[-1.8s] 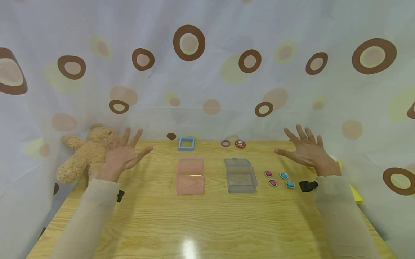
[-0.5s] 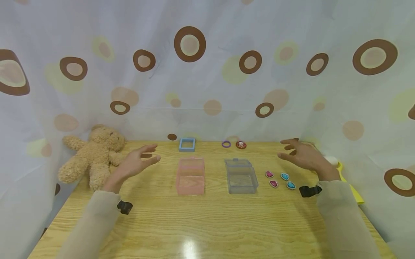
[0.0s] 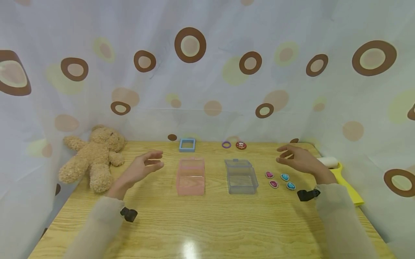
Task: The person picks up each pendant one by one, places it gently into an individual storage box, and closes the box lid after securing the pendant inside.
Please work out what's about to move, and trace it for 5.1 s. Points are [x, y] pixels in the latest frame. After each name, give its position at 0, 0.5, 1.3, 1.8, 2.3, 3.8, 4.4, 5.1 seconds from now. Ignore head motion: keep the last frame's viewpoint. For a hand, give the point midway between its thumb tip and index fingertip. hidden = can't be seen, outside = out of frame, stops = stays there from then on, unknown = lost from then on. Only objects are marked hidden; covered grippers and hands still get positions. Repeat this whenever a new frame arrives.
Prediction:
pink gem pendant: [269, 175] [269, 175] [269, 175] [268, 174] [268, 174] [248, 163] [231, 164] [210, 168]
left hand: [170, 156] [175, 163] [181, 171] [183, 172] [184, 173] stops
right hand: [278, 154] [275, 162] [271, 170] [269, 173] [269, 174] [249, 162] [234, 163] [213, 168]

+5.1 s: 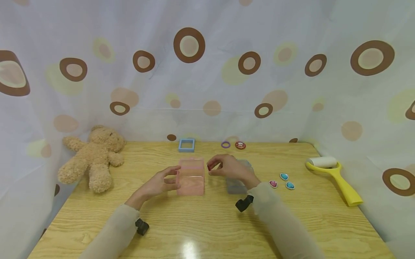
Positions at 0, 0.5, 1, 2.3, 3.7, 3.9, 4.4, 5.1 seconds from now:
pink gem pendant: [209, 168] [197, 174] [193, 180] [192, 186] stops
right hand: [212, 168] [201, 173] [197, 180] [198, 180] [235, 162] [242, 161] [259, 163] [272, 175]

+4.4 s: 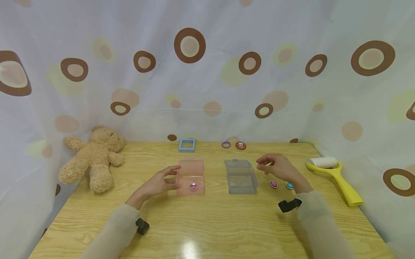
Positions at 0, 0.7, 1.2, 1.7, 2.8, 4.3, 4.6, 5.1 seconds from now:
pink gem pendant: [274, 184] [274, 184] [274, 184] [273, 183] [272, 183] [263, 169] [255, 167] [240, 166]
right hand: [260, 163] [272, 176] [274, 182] [272, 182] [271, 182] [264, 169] [256, 167] [242, 166]

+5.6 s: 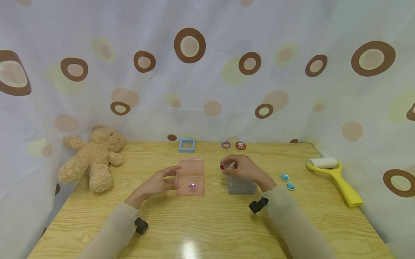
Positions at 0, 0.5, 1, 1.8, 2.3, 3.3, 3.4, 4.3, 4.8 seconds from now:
pink gem pendant: [222, 167] [205, 170] [195, 176] [192, 181] stops
left hand: [185, 174] [186, 174] [185, 174] [185, 174] [185, 174] [181, 167] [181, 166] [201, 164] [217, 167]
right hand: [226, 167] [209, 170] [199, 176] [197, 181] [198, 179] [213, 167] [215, 166] [238, 161] [253, 160]

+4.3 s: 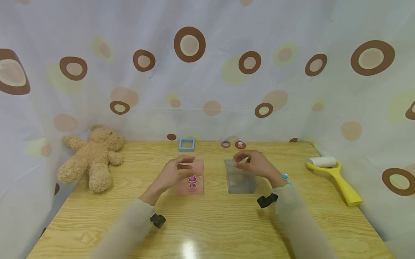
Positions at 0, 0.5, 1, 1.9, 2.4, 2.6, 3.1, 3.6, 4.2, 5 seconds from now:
blue gem pendant: [285, 176] [285, 176] [285, 176] [285, 176] [284, 175] [284, 175] [283, 174] [276, 169] [258, 166] [243, 175]
left hand: [201, 163] [216, 166] [230, 169] [236, 174] stops
right hand: [238, 160] [253, 159] [268, 162] [283, 170] [283, 174] [284, 175] [282, 173] [276, 167] [259, 165] [245, 174]

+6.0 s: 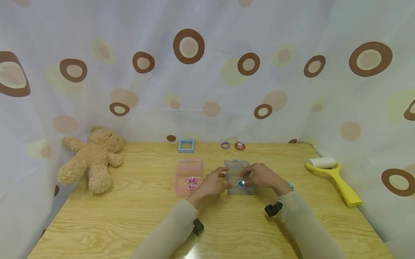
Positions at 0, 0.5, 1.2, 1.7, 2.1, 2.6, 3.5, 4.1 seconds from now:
right hand: [245, 178] [250, 173] [269, 169] [282, 175] [287, 180] [288, 184] stops

